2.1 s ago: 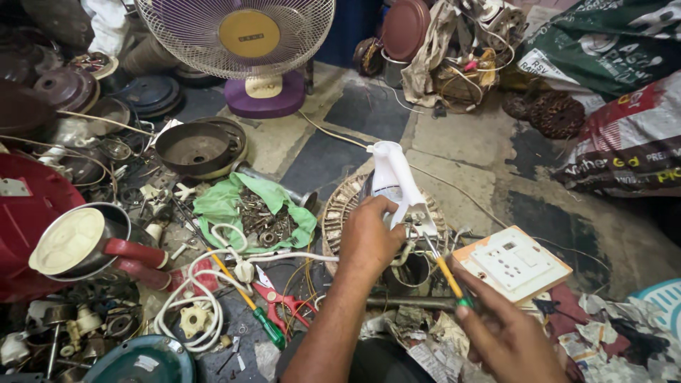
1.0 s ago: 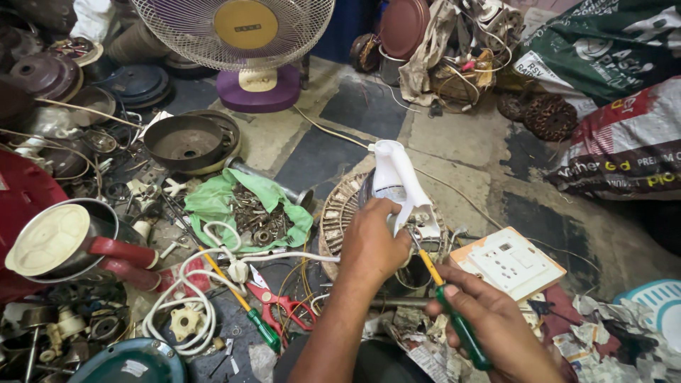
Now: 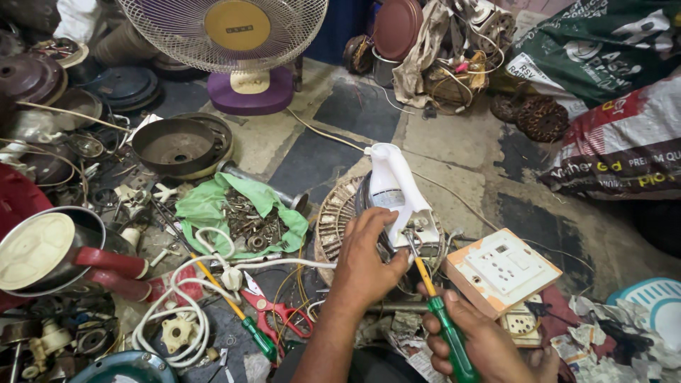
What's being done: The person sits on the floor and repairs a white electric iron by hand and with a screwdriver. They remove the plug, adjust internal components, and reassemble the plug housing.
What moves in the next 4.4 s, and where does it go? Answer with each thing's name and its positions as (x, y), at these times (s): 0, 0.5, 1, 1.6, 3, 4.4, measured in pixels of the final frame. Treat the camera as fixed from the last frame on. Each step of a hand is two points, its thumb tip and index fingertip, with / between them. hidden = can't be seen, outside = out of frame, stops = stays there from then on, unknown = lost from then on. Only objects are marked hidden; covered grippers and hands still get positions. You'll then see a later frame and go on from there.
screwdriver with green handle and yellow shaft: (435, 302) (430, 302) (429, 303) (432, 302) (450, 298) (466, 253)
left hand: (403, 254)/(393, 216) (400, 257)/(393, 216) (399, 258)/(392, 216) (399, 257)/(393, 216) (403, 253)/(411, 212) (394, 243)/(395, 232)
right hand: (446, 289)/(422, 296) (443, 291)/(426, 297) (441, 291)/(424, 297) (446, 288)/(419, 297) (462, 298)/(446, 301) (449, 262)/(452, 254)

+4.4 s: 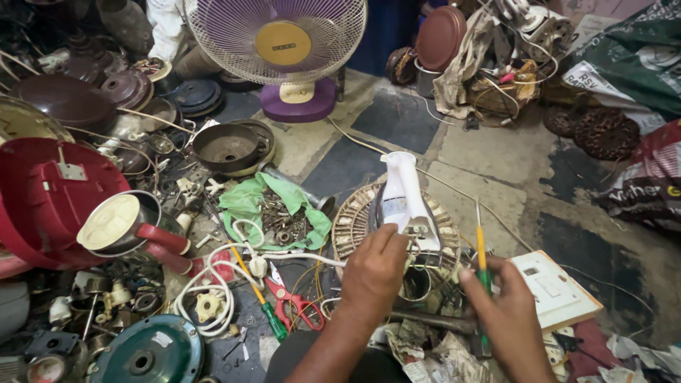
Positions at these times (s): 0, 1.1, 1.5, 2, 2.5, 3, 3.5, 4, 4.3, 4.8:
screwdriver with green handle and yellow shaft: (483, 270) (450, 218) (476, 226) (490, 294) (463, 260) (469, 276) (462, 301) (464, 294) (462, 289) (459, 288)
left hand: (402, 250)/(403, 239) (407, 242)/(401, 233) (398, 252)/(396, 234) (425, 275)/(420, 258) (416, 270)/(416, 259) (414, 272)/(406, 252) (429, 271)/(398, 228) (428, 272)/(403, 244) stops
right hand: (463, 277)/(469, 269) (427, 241)/(447, 222) (458, 246)/(469, 231) (468, 301)/(466, 293) (440, 262)/(438, 253) (466, 287)/(456, 265) (456, 318)/(465, 287) (462, 317)/(470, 285) (459, 318)/(466, 277) (460, 314)/(465, 279)

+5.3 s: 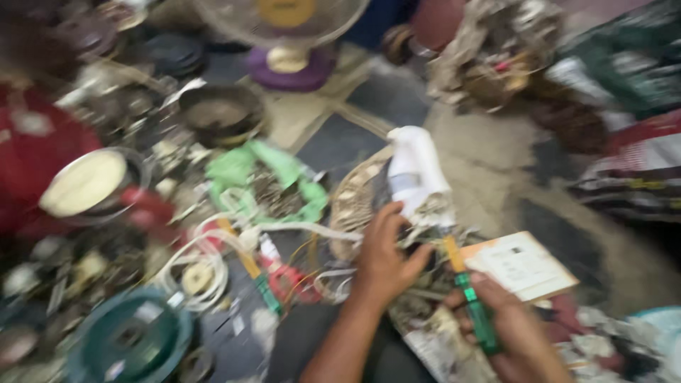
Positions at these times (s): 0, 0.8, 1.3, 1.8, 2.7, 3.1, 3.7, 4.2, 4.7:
small thin wire sleeve: hidden hidden hidden hidden hidden outside (443, 297) (426, 258) (424, 257)
left hand: (424, 250)/(402, 226) outside outside outside outside outside/(429, 380) (438, 292)/(433, 274) (408, 255)/(406, 245) (415, 260)/(414, 251)
right hand: (478, 283)/(461, 282) (424, 282)/(415, 272) unknown

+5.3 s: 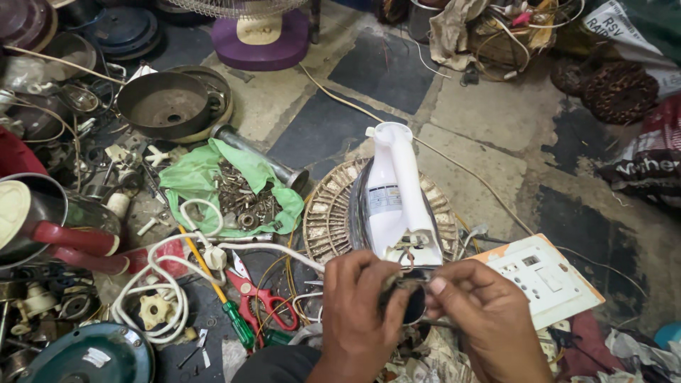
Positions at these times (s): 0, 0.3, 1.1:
right hand: (439, 283)/(436, 276) (432, 274)/(433, 265) (432, 260)/(434, 256)

